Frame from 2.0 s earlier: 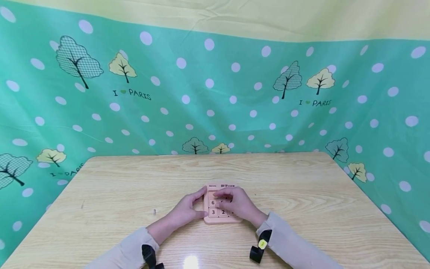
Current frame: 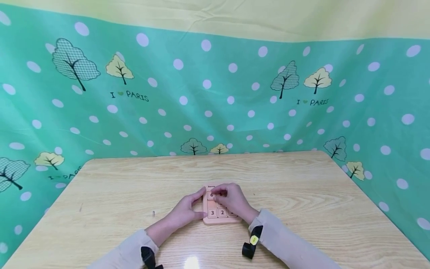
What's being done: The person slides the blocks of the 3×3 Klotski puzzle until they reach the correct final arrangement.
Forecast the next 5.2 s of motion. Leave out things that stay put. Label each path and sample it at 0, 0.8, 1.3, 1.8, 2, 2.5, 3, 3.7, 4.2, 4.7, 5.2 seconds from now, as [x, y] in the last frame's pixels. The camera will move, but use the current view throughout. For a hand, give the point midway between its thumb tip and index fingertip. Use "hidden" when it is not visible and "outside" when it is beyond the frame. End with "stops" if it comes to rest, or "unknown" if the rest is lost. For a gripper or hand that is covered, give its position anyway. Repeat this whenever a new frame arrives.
wooden number 3 tile: [212, 213] [212, 213] [212, 213] [212, 207] [212, 205] stops
wooden number 2 tile: [222, 212] [222, 212] [222, 212] [222, 212] [222, 212] [222, 212] [222, 212] [222, 212] [217, 213] [213, 213] [212, 213]
right hand: [209, 196] [211, 202] [211, 213] [210, 208] [209, 206] [209, 204] [219, 208] [224, 213] [217, 214] [214, 214] [229, 214]

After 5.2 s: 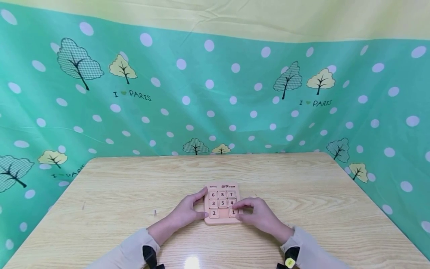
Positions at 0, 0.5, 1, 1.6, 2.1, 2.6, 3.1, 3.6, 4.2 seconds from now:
wooden number 1 tile: [233, 212] [233, 212] [233, 212] [231, 212] [227, 213] [225, 213] stops
right hand: [231, 214] [235, 213] [235, 213] [233, 213] [229, 214] [227, 214] [225, 214] [232, 205] [232, 204]

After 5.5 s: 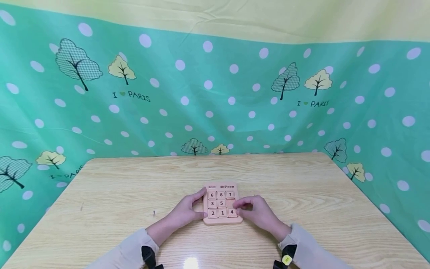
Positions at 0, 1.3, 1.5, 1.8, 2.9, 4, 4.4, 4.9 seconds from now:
right hand: [233, 212] [228, 194] [227, 194] [226, 194] [226, 202] [219, 195] [215, 196] [213, 195]

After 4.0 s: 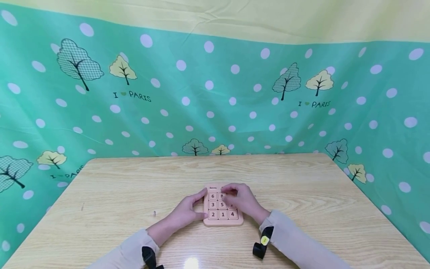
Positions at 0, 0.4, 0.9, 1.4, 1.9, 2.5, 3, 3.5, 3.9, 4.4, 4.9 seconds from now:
wooden number 8 tile: [222, 196] [221, 195] [221, 195] [222, 196] [225, 196] [230, 195] stops
right hand: [219, 196] [215, 196] [214, 196] [214, 196] [217, 196] [223, 196] [222, 196] [216, 194] [209, 194] stops

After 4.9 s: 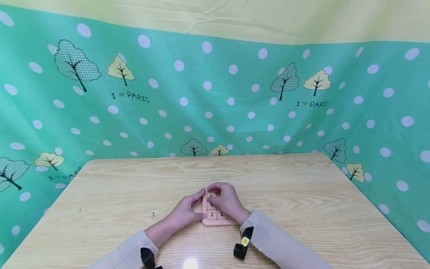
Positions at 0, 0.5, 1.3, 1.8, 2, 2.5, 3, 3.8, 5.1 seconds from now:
wooden number 6 tile: [211, 197] [212, 196] [219, 197] stops
wooden number 3 tile: [211, 205] [211, 205] [211, 205] [211, 205] [211, 205] [211, 205] [211, 205] [211, 198] [211, 196]
right hand: [204, 195] [205, 195] [213, 195] [214, 196] [213, 197] [211, 204] [210, 205] [210, 198] [211, 208]

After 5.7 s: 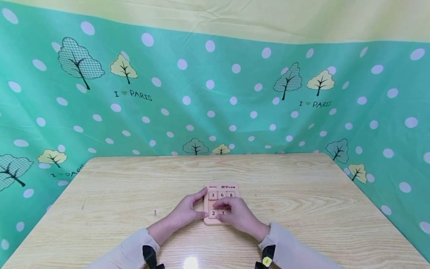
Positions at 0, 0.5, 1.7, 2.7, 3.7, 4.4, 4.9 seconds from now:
wooden number 2 tile: [213, 213] [213, 208] [213, 204] stops
wooden number 1 tile: [223, 213] [223, 213] [223, 213] [223, 213] [213, 213] stops
right hand: [212, 214] [211, 209] [215, 209] [225, 214] [215, 214] [228, 212] [233, 212]

